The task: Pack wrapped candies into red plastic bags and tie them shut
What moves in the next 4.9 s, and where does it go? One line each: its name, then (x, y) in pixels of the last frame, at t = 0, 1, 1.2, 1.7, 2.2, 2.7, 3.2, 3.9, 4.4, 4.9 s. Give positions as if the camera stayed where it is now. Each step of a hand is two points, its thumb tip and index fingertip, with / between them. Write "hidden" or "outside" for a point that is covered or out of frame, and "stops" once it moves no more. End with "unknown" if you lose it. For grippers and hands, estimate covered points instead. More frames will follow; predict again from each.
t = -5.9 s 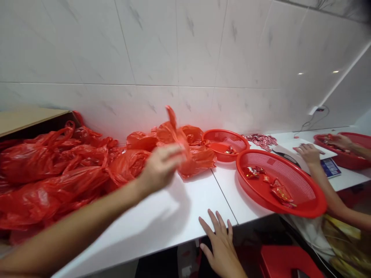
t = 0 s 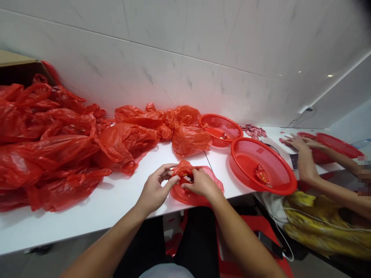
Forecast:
red plastic bag: (194, 185) (217, 195) (223, 246) (205, 230) (205, 231) (191, 225) (174, 186) (170, 203) hidden hidden
handful of wrapped candies: (187, 179) (194, 185) (205, 237) hidden hidden hidden hidden hidden hidden hidden
left hand: (178, 176)/(177, 166) (171, 165)/(170, 152) (200, 223)/(208, 218) (202, 215)/(203, 221) (211, 217)/(215, 203) (206, 198)/(208, 201) (172, 168)/(172, 172) (183, 219)/(174, 165) unknown
right hand: (184, 186)/(187, 174) (291, 211)/(282, 206) (278, 272)/(244, 203) (215, 203)/(204, 217) (214, 212)/(205, 201) (202, 189)/(205, 174) (203, 179)/(198, 169) (182, 186)/(180, 204) (204, 185)/(201, 177) (199, 182)/(198, 180)

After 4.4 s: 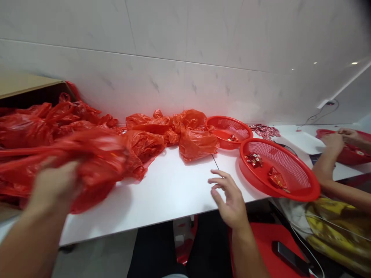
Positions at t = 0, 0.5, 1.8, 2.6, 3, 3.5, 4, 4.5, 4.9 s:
red plastic bag: (177, 124) (177, 124) (177, 125) (169, 112) (178, 187) (189, 176) (198, 202) (193, 182) (191, 184)
right hand: (212, 189)/(208, 181) (207, 186)/(207, 183) (208, 185)/(207, 184) (208, 184)/(207, 183) (223, 180)/(208, 175) (205, 186)/(202, 187) (214, 209)/(206, 205) (200, 193)/(193, 191) (203, 196)/(200, 178)

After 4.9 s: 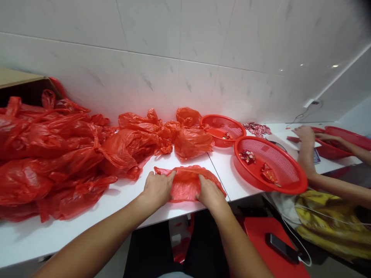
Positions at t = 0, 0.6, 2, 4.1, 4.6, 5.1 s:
red plastic bag: (188, 184) (191, 194) (194, 196) (192, 194) (196, 184) (200, 186)
handful of wrapped candies: (248, 157) (248, 157) hidden hidden hidden (247, 147)
left hand: (171, 194)/(174, 172) (182, 197)/(189, 186) (179, 212)/(190, 178) (176, 210)/(190, 176) (185, 200)/(188, 170) (183, 175)/(186, 171)
right hand: (199, 195)/(196, 177) (203, 216)/(192, 179) unknown

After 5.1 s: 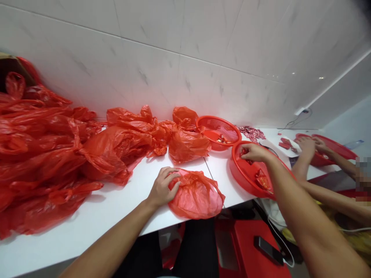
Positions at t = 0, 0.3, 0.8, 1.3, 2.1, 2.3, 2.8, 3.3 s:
red plastic bag: (196, 195) (188, 194) (189, 191) (190, 188) outside (199, 254) (196, 267) (176, 273)
handful of wrapped candies: (246, 155) (202, 190) (187, 192) (188, 192) hidden hidden hidden hidden
left hand: (178, 182)/(181, 178) (171, 174)/(171, 168) (169, 184)/(179, 174) (171, 173)/(171, 174) (214, 269)/(237, 239) (197, 239)/(197, 242) (194, 267)/(205, 241) (185, 228)/(191, 251)
right hand: (242, 159)/(243, 155) (208, 193)/(202, 190) (202, 179)/(203, 174) (225, 192)/(223, 198) (193, 255)/(188, 261) (204, 231)/(197, 254) (192, 264)/(184, 265) (190, 240)/(179, 230)

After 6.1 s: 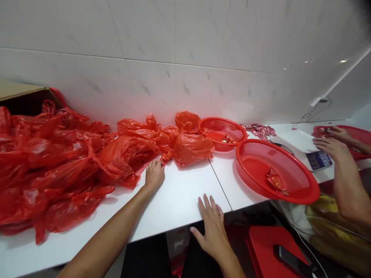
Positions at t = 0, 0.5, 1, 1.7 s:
red plastic bag: (166, 154) (169, 164) (158, 163) (182, 176)
left hand: (163, 168)/(164, 166) (163, 171)/(157, 174) (151, 165)/(148, 167) (145, 156)/(150, 160)
right hand: (196, 225)/(198, 200) (193, 207)/(200, 186) (164, 167)/(161, 163) (212, 154)/(194, 151)

